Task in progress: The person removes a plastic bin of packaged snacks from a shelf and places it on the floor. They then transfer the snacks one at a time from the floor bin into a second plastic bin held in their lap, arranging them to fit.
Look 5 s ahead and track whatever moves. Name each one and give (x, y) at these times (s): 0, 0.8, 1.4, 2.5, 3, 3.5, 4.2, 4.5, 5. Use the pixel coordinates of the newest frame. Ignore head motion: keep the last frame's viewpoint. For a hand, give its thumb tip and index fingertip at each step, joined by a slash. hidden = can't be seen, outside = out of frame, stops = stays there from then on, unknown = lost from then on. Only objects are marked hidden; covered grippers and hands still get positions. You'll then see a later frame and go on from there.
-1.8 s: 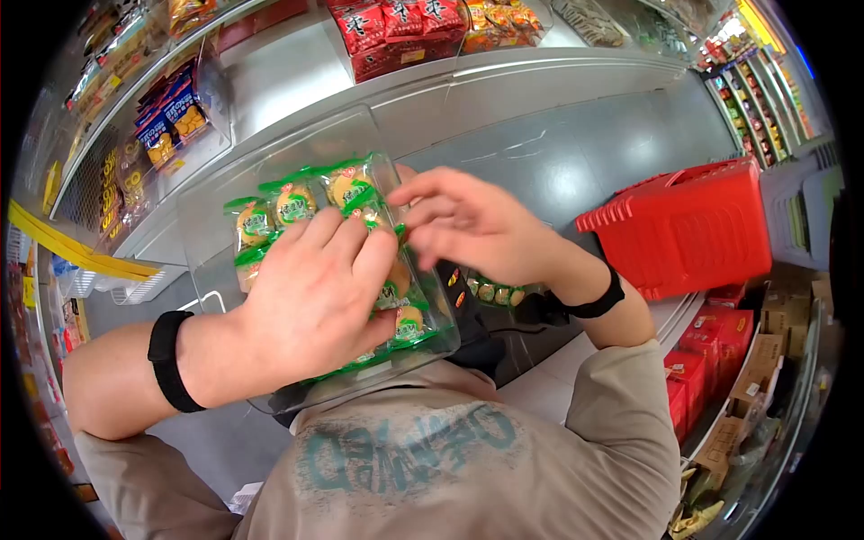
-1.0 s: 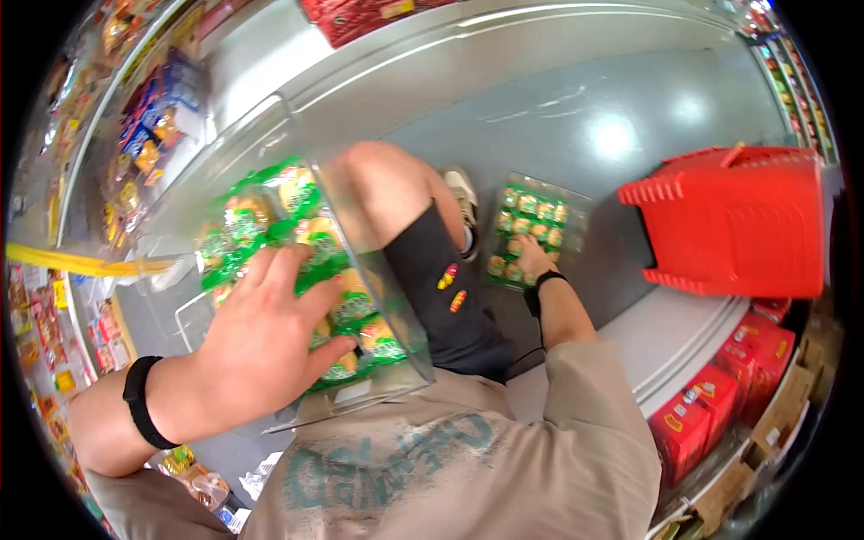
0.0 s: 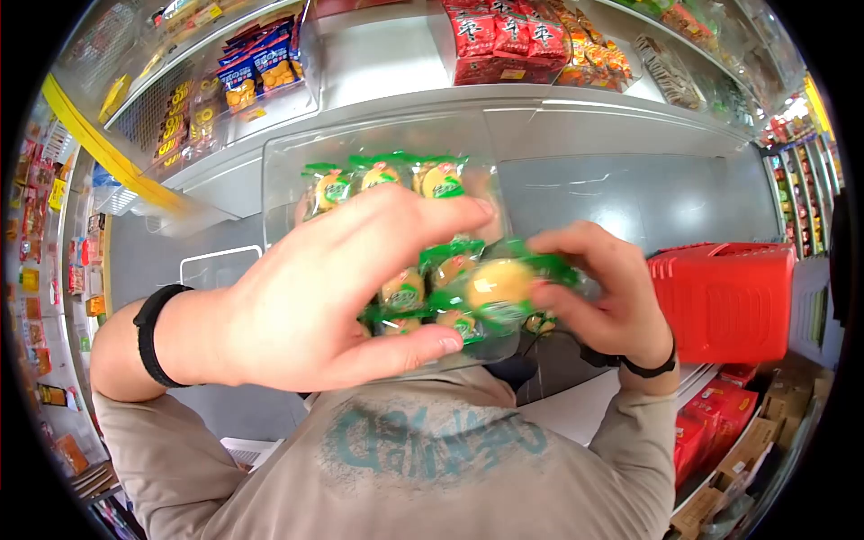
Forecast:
green-wrapped cake packets: hidden (525, 310) (508, 308) (605, 250) (408, 324) (410, 334) hidden hidden hidden
left hand: (443, 338)/(478, 230) (334, 360)/(340, 344) (348, 359)/(377, 334) (373, 343)/(386, 264) (384, 344)/(384, 320) (367, 341)/(378, 332) (440, 337)/(430, 287) (526, 197)/(441, 194) (572, 184)/(552, 200)
right hand: (536, 288)/(537, 244) (616, 226)/(605, 230) (511, 313)/(512, 298) (640, 271)/(647, 246) (443, 344)/(421, 312) (463, 340)/(453, 319) (589, 278)/(600, 275) (537, 321)/(557, 312) (541, 315)/(555, 312)

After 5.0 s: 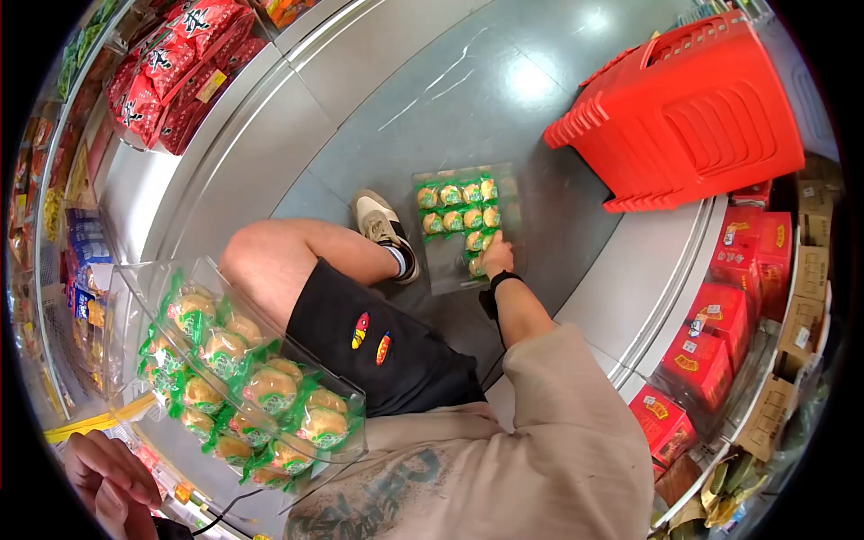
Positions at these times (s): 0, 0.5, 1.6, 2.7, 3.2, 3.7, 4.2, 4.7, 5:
clear plastic bin of green-wrapped cakes: (236, 378) (236, 378) (236, 378) (236, 378) (238, 397) (229, 381) (227, 372) (227, 388) (227, 388)
green-wrapped cake packets: (490, 246) (488, 225) (123, 423) (130, 394) (140, 382) (153, 356) (155, 349) (120, 376) hidden
green-wrapped cake packets: (475, 252) (475, 252) (475, 252) (475, 252) (475, 252) (475, 252) (476, 244) (472, 239) (325, 231)
left hand: (108, 487)/(127, 480) (95, 444)/(91, 432) (143, 425)/(114, 403) (173, 429)/(139, 388) (171, 435)/(141, 389) (170, 429)/(141, 372) (163, 439)/(142, 368) (160, 458)/(128, 404) (140, 489)/(95, 424)
right hand: (483, 254)/(497, 239) (485, 239)/(501, 216) (150, 419)/(121, 361) (142, 386)/(127, 349) (104, 425)/(81, 391) (477, 210)/(495, 206) (460, 254)/(483, 244) (459, 244)/(480, 234) (282, 332)/(283, 271)

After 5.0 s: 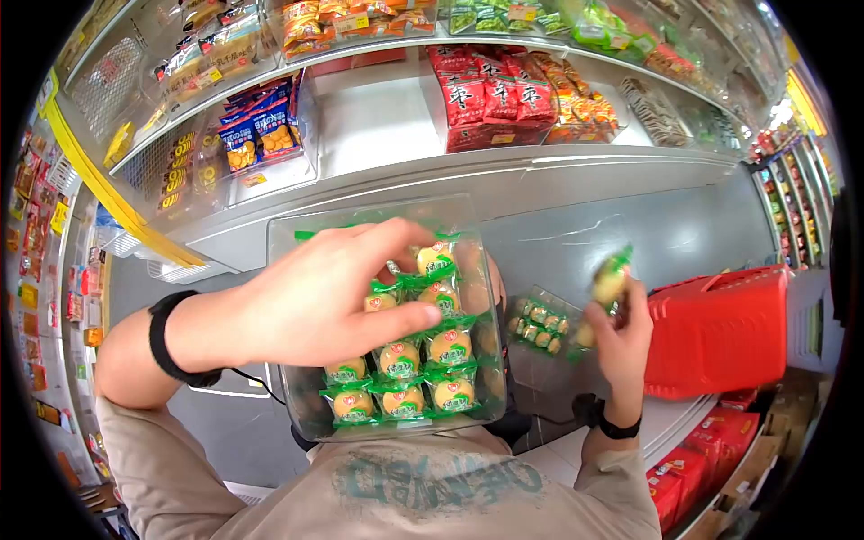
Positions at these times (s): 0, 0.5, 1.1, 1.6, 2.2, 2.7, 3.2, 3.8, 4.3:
green-wrapped cake packets: (609, 282) (499, 303) (436, 299) (430, 305) (404, 307) (400, 323) (382, 311) (382, 311) hidden
left hand: (425, 322)/(427, 243) (424, 257)/(409, 216) (418, 258)/(420, 227) (374, 333)/(384, 267) (336, 336)/(337, 296) (353, 342)/(360, 272) (311, 329)/(318, 285) (311, 332)/(331, 306) (332, 319)/(346, 280)
right hand: (590, 303)/(607, 284) (450, 317)/(498, 261) (451, 373)/(434, 339) (450, 314)/(435, 297) (445, 311)/(429, 288) (408, 328)/(397, 304) (440, 287)/(440, 262) (566, 330)/(575, 329) (542, 345)/(552, 328)

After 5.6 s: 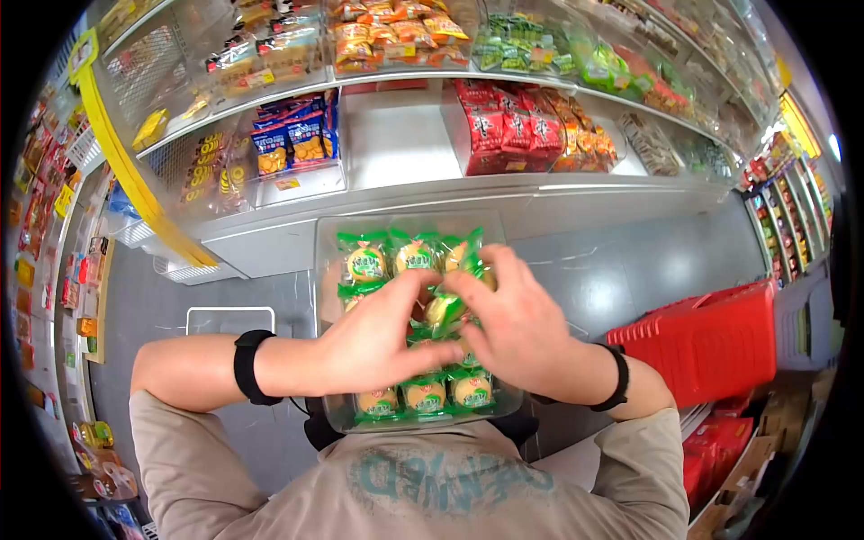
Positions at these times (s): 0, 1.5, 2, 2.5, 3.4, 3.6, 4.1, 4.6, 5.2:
green-wrapped cake packets: (450, 305) (447, 297) (418, 306) stops
green-wrapped cake packets: (525, 347) (525, 347) (525, 347) (519, 345) (523, 344) (522, 353) (594, 319) (429, 334) (426, 351)
left hand: (458, 356)/(434, 284) (405, 322)/(428, 298) (422, 334)/(444, 291) (434, 310)/(408, 274) (440, 295)/(415, 270) (446, 295)/(423, 268) (432, 280)/(429, 254) (423, 354)/(414, 312) (355, 364)/(369, 348)
right hand: (470, 321)/(450, 279) (468, 311)/(471, 283) (570, 311)/(581, 312) (512, 349)/(528, 340) (519, 347)/(527, 349) (515, 358)/(526, 356) (587, 326)/(597, 312) (433, 369)/(448, 299) (443, 359)/(442, 328)

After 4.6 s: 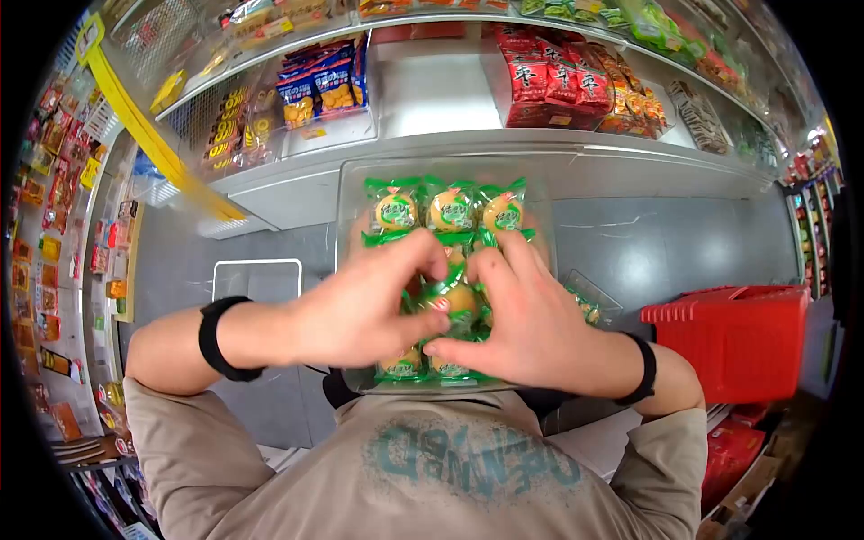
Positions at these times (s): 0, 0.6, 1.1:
green-wrapped cake packets: (451, 300) (448, 316) (447, 318)
left hand: (442, 323)/(435, 274) (370, 326)/(387, 309) (370, 327)/(391, 300)
right hand: (452, 339)/(476, 260) (466, 327)/(469, 292) (468, 300)/(480, 297)

